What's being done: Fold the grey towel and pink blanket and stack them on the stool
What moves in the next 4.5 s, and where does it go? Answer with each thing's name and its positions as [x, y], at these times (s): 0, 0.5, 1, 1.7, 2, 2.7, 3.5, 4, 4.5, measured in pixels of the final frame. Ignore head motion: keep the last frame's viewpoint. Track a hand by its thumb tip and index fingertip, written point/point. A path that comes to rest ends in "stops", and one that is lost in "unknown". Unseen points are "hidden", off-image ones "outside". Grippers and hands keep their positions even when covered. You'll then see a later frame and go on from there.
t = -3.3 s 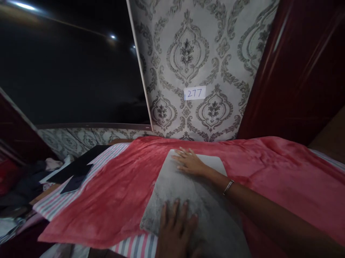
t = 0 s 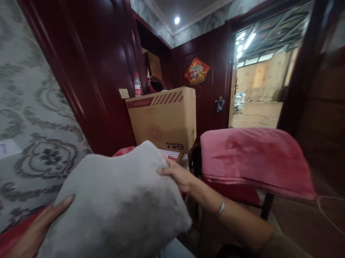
grey towel: [119, 201] [239, 135] [251, 145] [249, 146] [246, 149] [246, 149] [246, 149] [246, 149] hidden
right hand: [159, 176]/[152, 158] [269, 119]/[257, 112] [278, 130]/[272, 119] [278, 128]/[276, 119] [273, 122]/[272, 112] [245, 136]/[239, 125] [235, 137]/[229, 124] [169, 210]/[158, 202] [115, 235]/[109, 222]

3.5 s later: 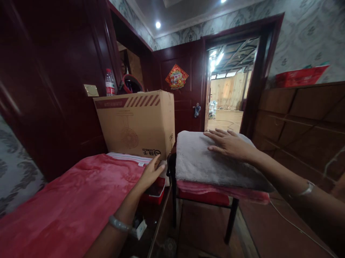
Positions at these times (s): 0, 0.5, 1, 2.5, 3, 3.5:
large pink plush blanket: [67, 211] [67, 211] [67, 211] [67, 211] outside hidden
left hand: [163, 165]/[161, 154] [92, 233]/[92, 215] unknown
right hand: [206, 147]/[202, 133] [135, 242]/[122, 232] outside [106, 218]/[103, 221] [133, 172]/[136, 167] unknown

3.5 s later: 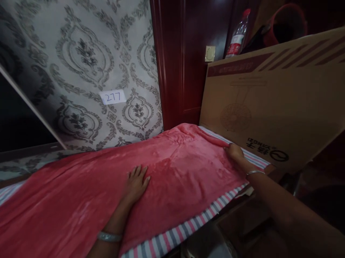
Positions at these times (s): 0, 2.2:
left hand: [148, 177]/[146, 168] [140, 172]/[140, 164]

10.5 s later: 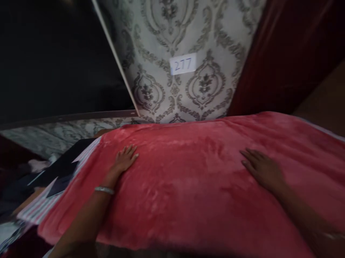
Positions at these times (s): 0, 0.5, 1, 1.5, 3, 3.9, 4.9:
large pink plush blanket: [194, 176] [194, 176] [195, 155] [194, 151] [204, 175] stops
left hand: [137, 155]/[136, 147] [182, 151]/[178, 142] [182, 152]/[178, 143] [180, 154]/[176, 145] [189, 158]/[183, 147] [163, 191]/[163, 172] [175, 150]/[176, 145]

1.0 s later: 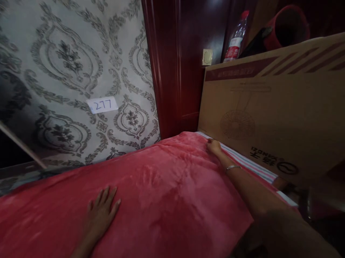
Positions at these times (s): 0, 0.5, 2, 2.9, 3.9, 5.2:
large pink plush blanket: [121, 204] [128, 194] [141, 220] [141, 220] [141, 220] [133, 224]
left hand: [116, 201]/[114, 189] [115, 205]/[113, 192] [121, 207]/[117, 194] outside/[78, 253] [106, 203]/[110, 193] [108, 199]/[110, 195]
right hand: [206, 144]/[206, 140] [205, 136]/[205, 136] [182, 179]/[183, 170] [185, 180]/[185, 172] [184, 179]/[184, 171] [146, 181]/[144, 185]

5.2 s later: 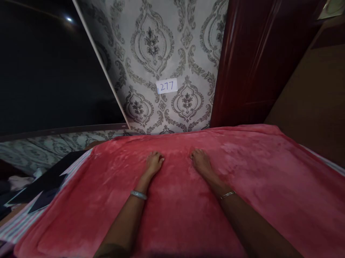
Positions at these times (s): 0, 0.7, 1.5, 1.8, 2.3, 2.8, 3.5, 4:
left hand: [163, 159]/[163, 157] [173, 157]/[174, 160] [157, 164]/[154, 165] [153, 158]/[150, 159] [153, 157]/[149, 158] [152, 157]/[149, 158] [154, 163]/[154, 163] [121, 171]/[126, 165]
right hand: [193, 156]/[191, 159] [186, 162]/[183, 155] [190, 163]/[188, 166] [190, 160]/[188, 160] [185, 165]/[186, 158] [187, 164]/[186, 160] [191, 161]/[193, 166] [191, 162]/[194, 167]

